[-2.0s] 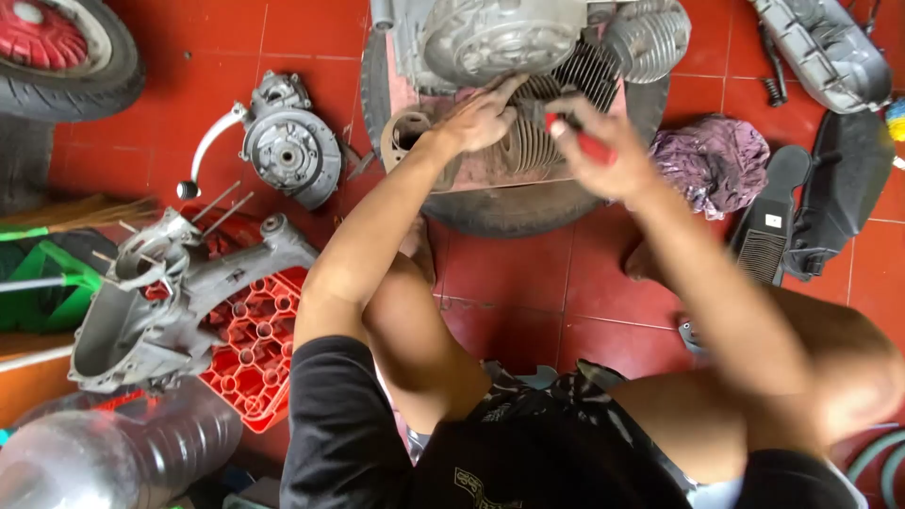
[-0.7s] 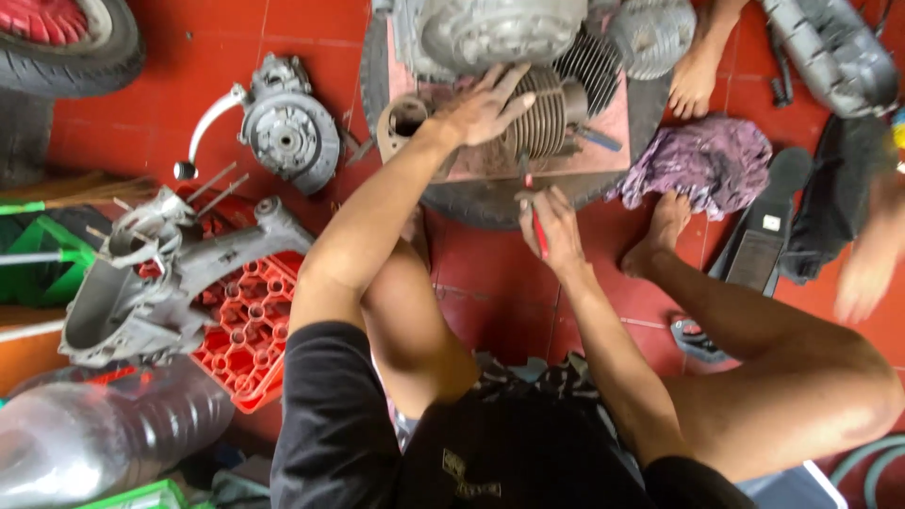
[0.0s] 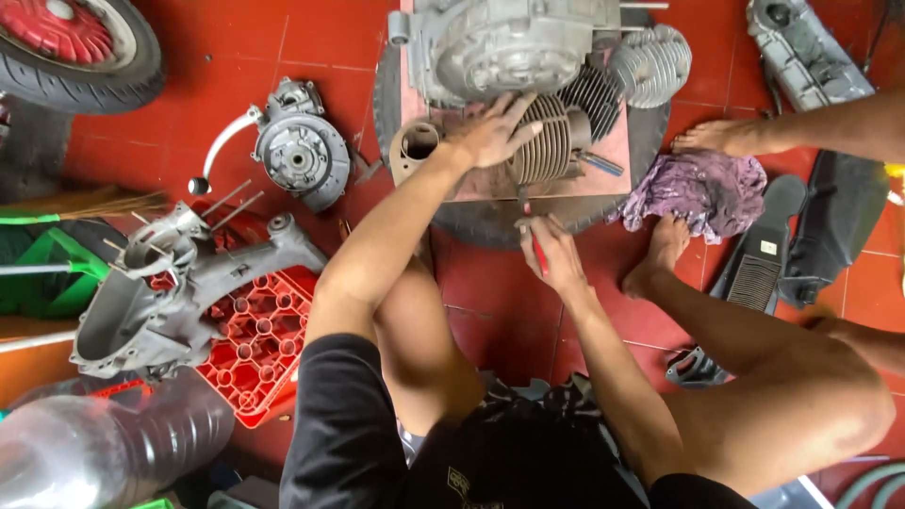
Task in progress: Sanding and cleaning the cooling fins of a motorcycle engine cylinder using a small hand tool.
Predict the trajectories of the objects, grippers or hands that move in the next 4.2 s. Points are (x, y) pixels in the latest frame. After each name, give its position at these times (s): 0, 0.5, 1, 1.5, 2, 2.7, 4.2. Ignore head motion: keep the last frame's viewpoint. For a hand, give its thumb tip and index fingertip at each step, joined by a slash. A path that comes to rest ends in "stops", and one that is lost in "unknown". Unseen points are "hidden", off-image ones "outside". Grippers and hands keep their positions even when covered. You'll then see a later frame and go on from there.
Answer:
red-handled wire brush: (534, 240) (542, 231) (556, 213) (556, 228) (580, 225) (595, 191) (559, 223)
left hand: (537, 125)/(534, 92) (537, 122)/(532, 89) (542, 125)/(536, 91) (543, 118)/(541, 89) (548, 149)/(538, 92) (548, 146)/(538, 89) (512, 171)/(547, 88)
right hand: (525, 235)/(519, 225) (533, 227)/(526, 218) (542, 201)/(535, 195) (547, 227)/(541, 218) (573, 225)/(567, 203) (585, 180)/(594, 156) (551, 197)/(557, 195)

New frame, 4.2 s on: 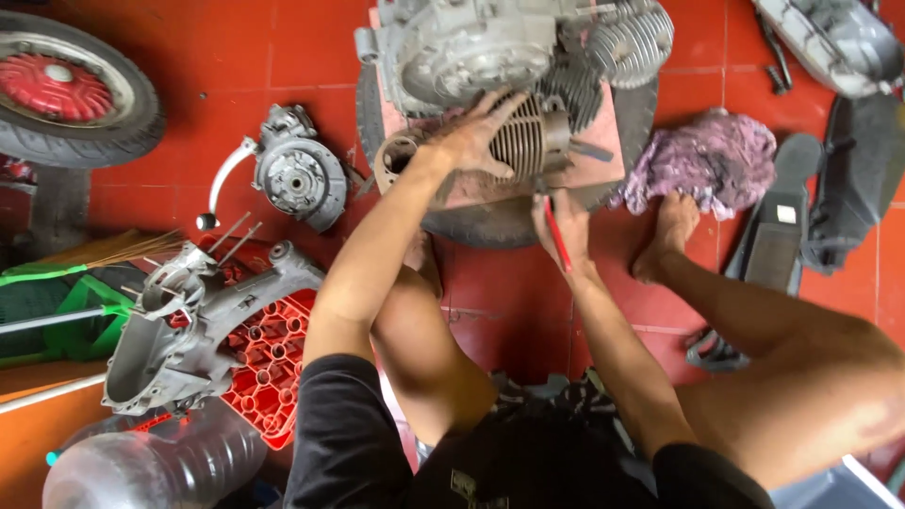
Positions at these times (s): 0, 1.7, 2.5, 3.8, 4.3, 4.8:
red-handled wire brush: (553, 226) (575, 200) (574, 189) (571, 133) (562, 150) (565, 126)
left hand: (500, 178)/(525, 90) (508, 152)/(523, 92) (515, 119)/(512, 90) (521, 162)/(506, 104) (504, 183)/(498, 99) (506, 188)/(503, 106)
right hand: (541, 200)/(548, 197) (548, 177)/(539, 172) (557, 189)/(570, 197) (560, 157)/(550, 140) (534, 160)/(542, 151) (536, 143)/(557, 135)

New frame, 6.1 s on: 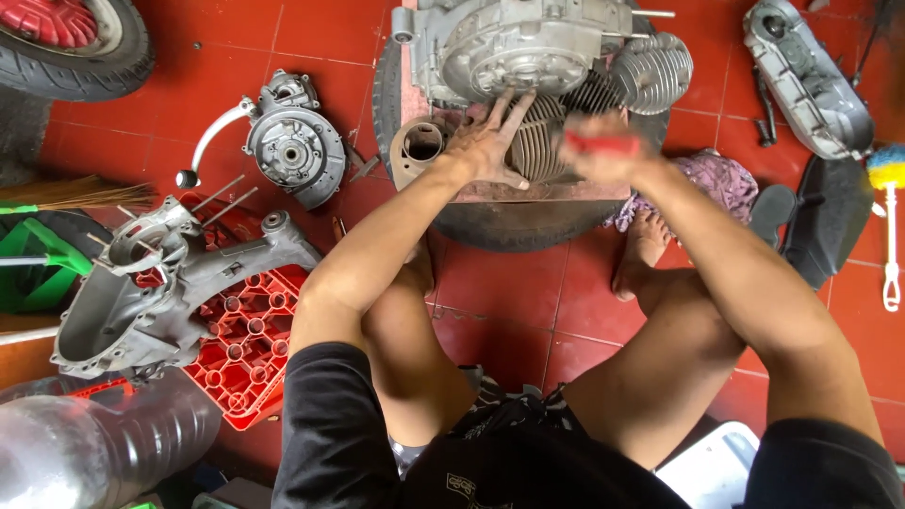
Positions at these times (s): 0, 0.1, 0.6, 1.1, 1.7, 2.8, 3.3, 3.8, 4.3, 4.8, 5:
red-handled wire brush: (594, 144) (590, 142) (600, 139) (604, 153) (594, 159) (567, 149) (560, 142) (566, 141) (560, 151) (564, 141) (562, 139)
right hand: (562, 138)/(573, 126) (553, 158)/(560, 151) (560, 155)/(569, 150) (565, 151)/(579, 159) (562, 164)/(567, 164) (543, 164)/(552, 173) (534, 156)/(554, 166) (539, 151)/(553, 160) (533, 145)/(540, 147) (533, 149)/(540, 150) (532, 157)/(540, 152)

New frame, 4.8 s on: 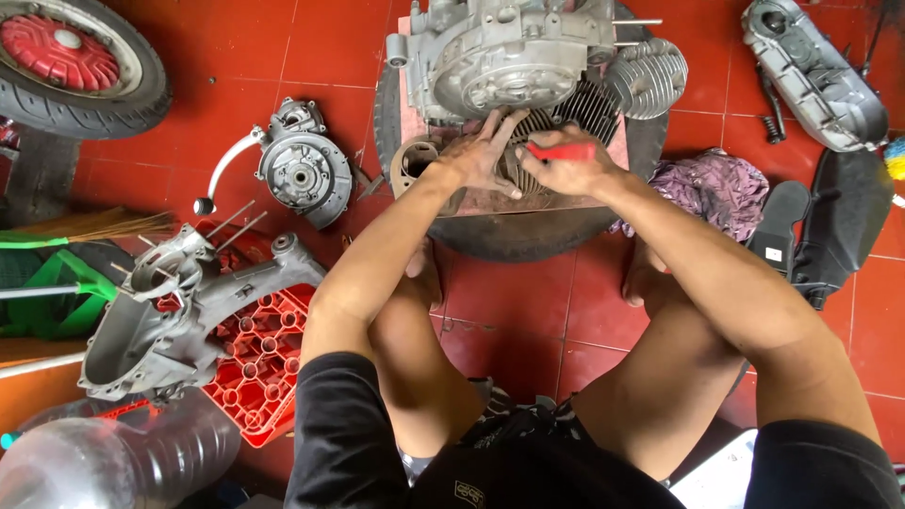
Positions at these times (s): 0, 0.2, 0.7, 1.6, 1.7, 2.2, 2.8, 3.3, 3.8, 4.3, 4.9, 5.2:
red-handled wire brush: (554, 151) (552, 150) (574, 148) (587, 140) (577, 157) (577, 147) (580, 157) (593, 143) (584, 135) (583, 147) (585, 138) (582, 134)
right hand: (524, 161)/(532, 161) (523, 169)/(532, 163) (543, 163)/(557, 173) (550, 157)/(567, 159) (547, 168)/(566, 169) (543, 156)/(556, 159) (550, 160)/(564, 158) (556, 156)/(571, 161) (554, 164)/(560, 161) (559, 172)/(571, 176) (551, 164)/(557, 156) (548, 148)/(563, 153)

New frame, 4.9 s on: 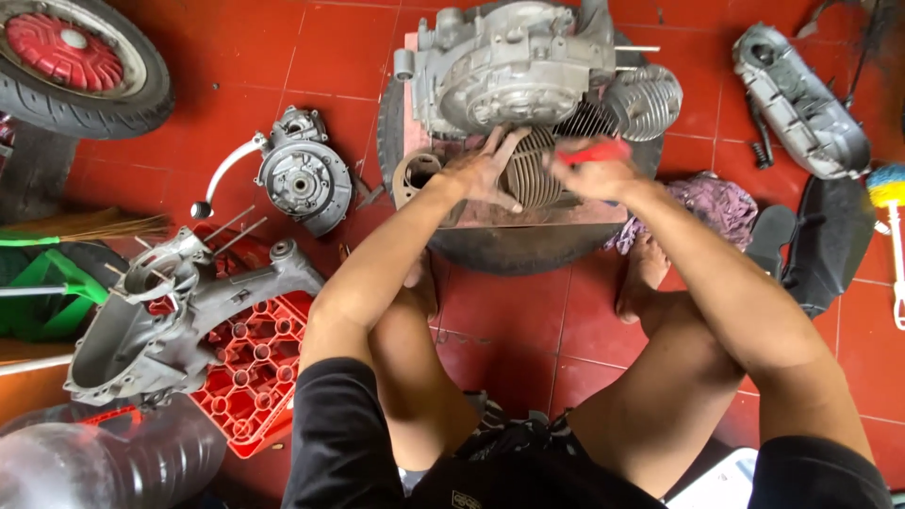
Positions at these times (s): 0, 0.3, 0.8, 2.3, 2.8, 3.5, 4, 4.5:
red-handled wire brush: (585, 153) (583, 149) (578, 142) (579, 139) (569, 146) (607, 139) (574, 155) (566, 152)
left hand: (522, 206)/(530, 126) (524, 206)/(531, 127) (523, 205)/(529, 125) (525, 207)/(526, 126) (526, 210)/(521, 129) (531, 205)/(515, 118) (534, 203)/(515, 122) (532, 193)/(506, 126)
right hand: (552, 176)/(558, 169) (550, 161)/(563, 167) (542, 163)/(551, 155) (539, 151)/(548, 145) (529, 160)/(534, 162) (568, 157)/(577, 167) (569, 168)/(576, 157) (567, 169)/(578, 188)

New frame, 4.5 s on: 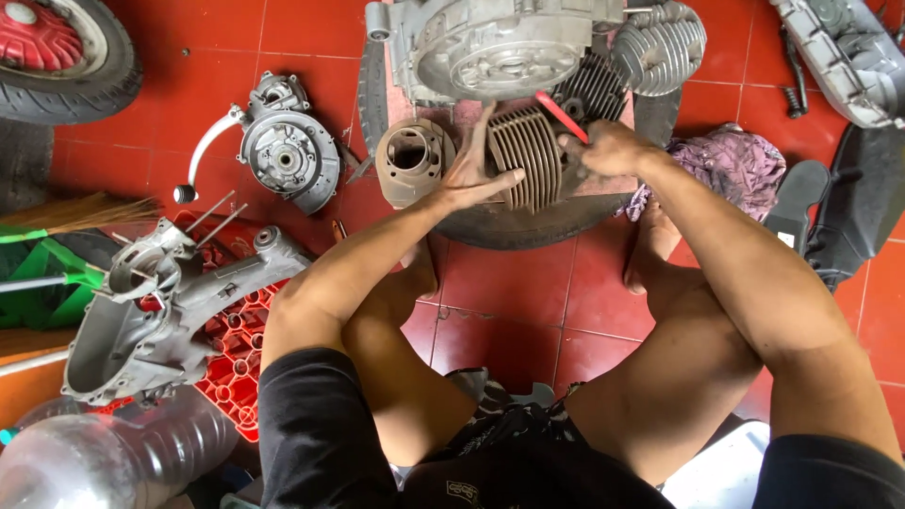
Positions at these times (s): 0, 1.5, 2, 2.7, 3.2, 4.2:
red-handled wire brush: (566, 120) (595, 108) (591, 113) (585, 127) (571, 130) (564, 132)
brown finned engine cylinder: (530, 158) (548, 148) stops
left hand: (527, 170)/(497, 96) (534, 181)/(530, 93) (524, 176)/(526, 92) (525, 174)/(526, 93) (514, 180)/(524, 98) (513, 183)/(523, 97)
right hand: (566, 139)/(579, 158) (581, 106)/(568, 110) (582, 121)/(577, 135) (553, 132)/(562, 157) (538, 127)/(547, 146) (529, 129)/(551, 161)

